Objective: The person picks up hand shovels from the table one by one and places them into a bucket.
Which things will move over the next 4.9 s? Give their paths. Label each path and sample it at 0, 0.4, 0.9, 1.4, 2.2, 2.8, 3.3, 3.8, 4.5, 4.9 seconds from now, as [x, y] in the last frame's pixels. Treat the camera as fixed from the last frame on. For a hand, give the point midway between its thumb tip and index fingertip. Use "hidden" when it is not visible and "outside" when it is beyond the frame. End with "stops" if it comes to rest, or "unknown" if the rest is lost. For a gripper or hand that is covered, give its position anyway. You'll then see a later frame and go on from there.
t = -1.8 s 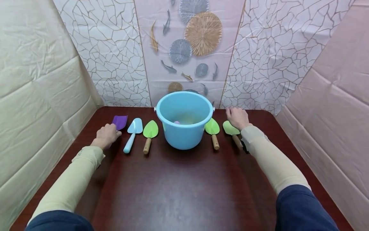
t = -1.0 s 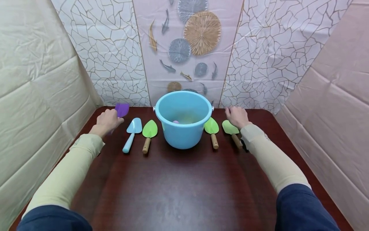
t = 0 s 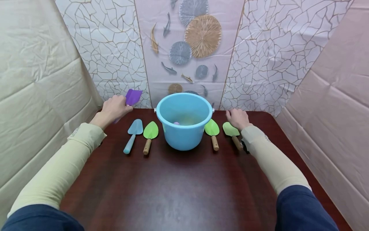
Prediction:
purple shovel with pink handle: [129, 103] [135, 99] [150, 99] [163, 100] [174, 109] [176, 115] [176, 118] [176, 121] stops
left hand: [130, 108] [136, 104] [151, 103] [162, 104] [173, 111] [175, 114] [176, 118] stops
right hand: [233, 115] [232, 115] [234, 115] [235, 116] [237, 118] [237, 119] [237, 119] [237, 120] [241, 122] [243, 123]

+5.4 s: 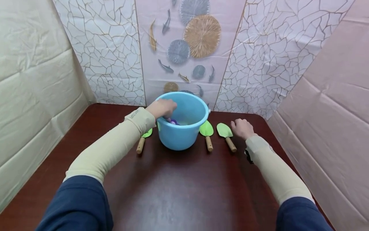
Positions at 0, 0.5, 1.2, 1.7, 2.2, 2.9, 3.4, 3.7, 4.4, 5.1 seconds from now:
pale green shovel with wooden handle: [227, 137] [227, 137] [227, 137] [226, 136] [226, 137] [229, 135] [230, 129] [230, 124] [231, 112] [229, 103]
left hand: [175, 116] [175, 117] [158, 88] [137, 103] [132, 111] stops
right hand: [237, 125] [238, 129] [232, 135] [231, 139] [231, 141] [233, 140] [235, 133] [235, 128] [235, 117] [231, 109]

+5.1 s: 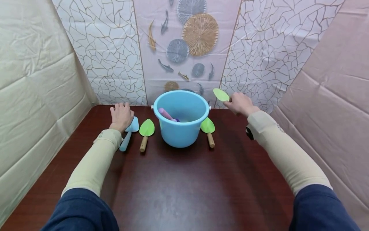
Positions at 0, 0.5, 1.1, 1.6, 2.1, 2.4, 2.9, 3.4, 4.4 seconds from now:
pale green shovel with wooden handle: [229, 100] [225, 96] [217, 92] [213, 93] [206, 97] [202, 99] [198, 103] [197, 105] [194, 110]
right hand: [231, 105] [228, 101] [221, 98] [217, 99] [211, 101] [208, 102] [203, 105] [203, 107] [200, 109]

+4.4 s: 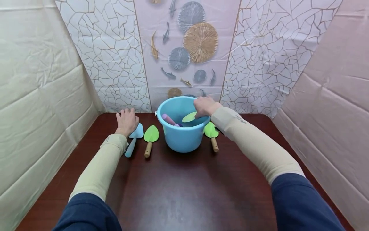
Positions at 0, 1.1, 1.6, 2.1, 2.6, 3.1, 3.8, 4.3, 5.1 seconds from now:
pale green shovel with wooden handle: [196, 115] [194, 119] [194, 121] [193, 123] stops
left hand: [139, 114] [139, 114] [139, 114] [139, 115] [139, 115] [139, 116] [136, 119] [139, 124] [140, 138]
right hand: [202, 114] [200, 117] [199, 118] [199, 119] [199, 121] [199, 122] [197, 121] [204, 99] [228, 114]

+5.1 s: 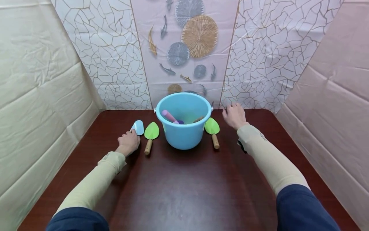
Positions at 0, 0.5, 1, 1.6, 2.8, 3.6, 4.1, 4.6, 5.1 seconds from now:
light blue shovel: [135, 134] [135, 134] [135, 133] [134, 123] [135, 102] [143, 94] [150, 92] [157, 94] [161, 97]
left hand: [140, 136] [139, 137] [138, 136] [137, 126] [138, 107] [145, 99] [153, 97] [159, 98] [164, 100]
right hand: [229, 110] [231, 116] [230, 118] stops

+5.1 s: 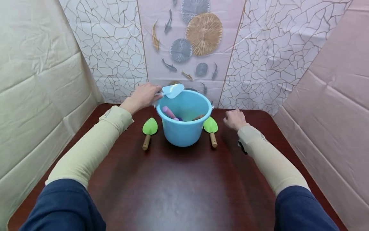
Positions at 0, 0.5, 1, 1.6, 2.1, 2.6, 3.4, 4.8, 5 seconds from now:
light blue shovel: [163, 94] [166, 96] [170, 99] [174, 102] [176, 105] [176, 107] [177, 112] [177, 115] [177, 115]
left hand: [165, 96] [169, 97] [171, 100] [175, 103] [177, 106] [178, 108] [182, 114] stops
right hand: [231, 120] [231, 121] [230, 120] [231, 121] [231, 122] [228, 118] [227, 119] [225, 127] [224, 127]

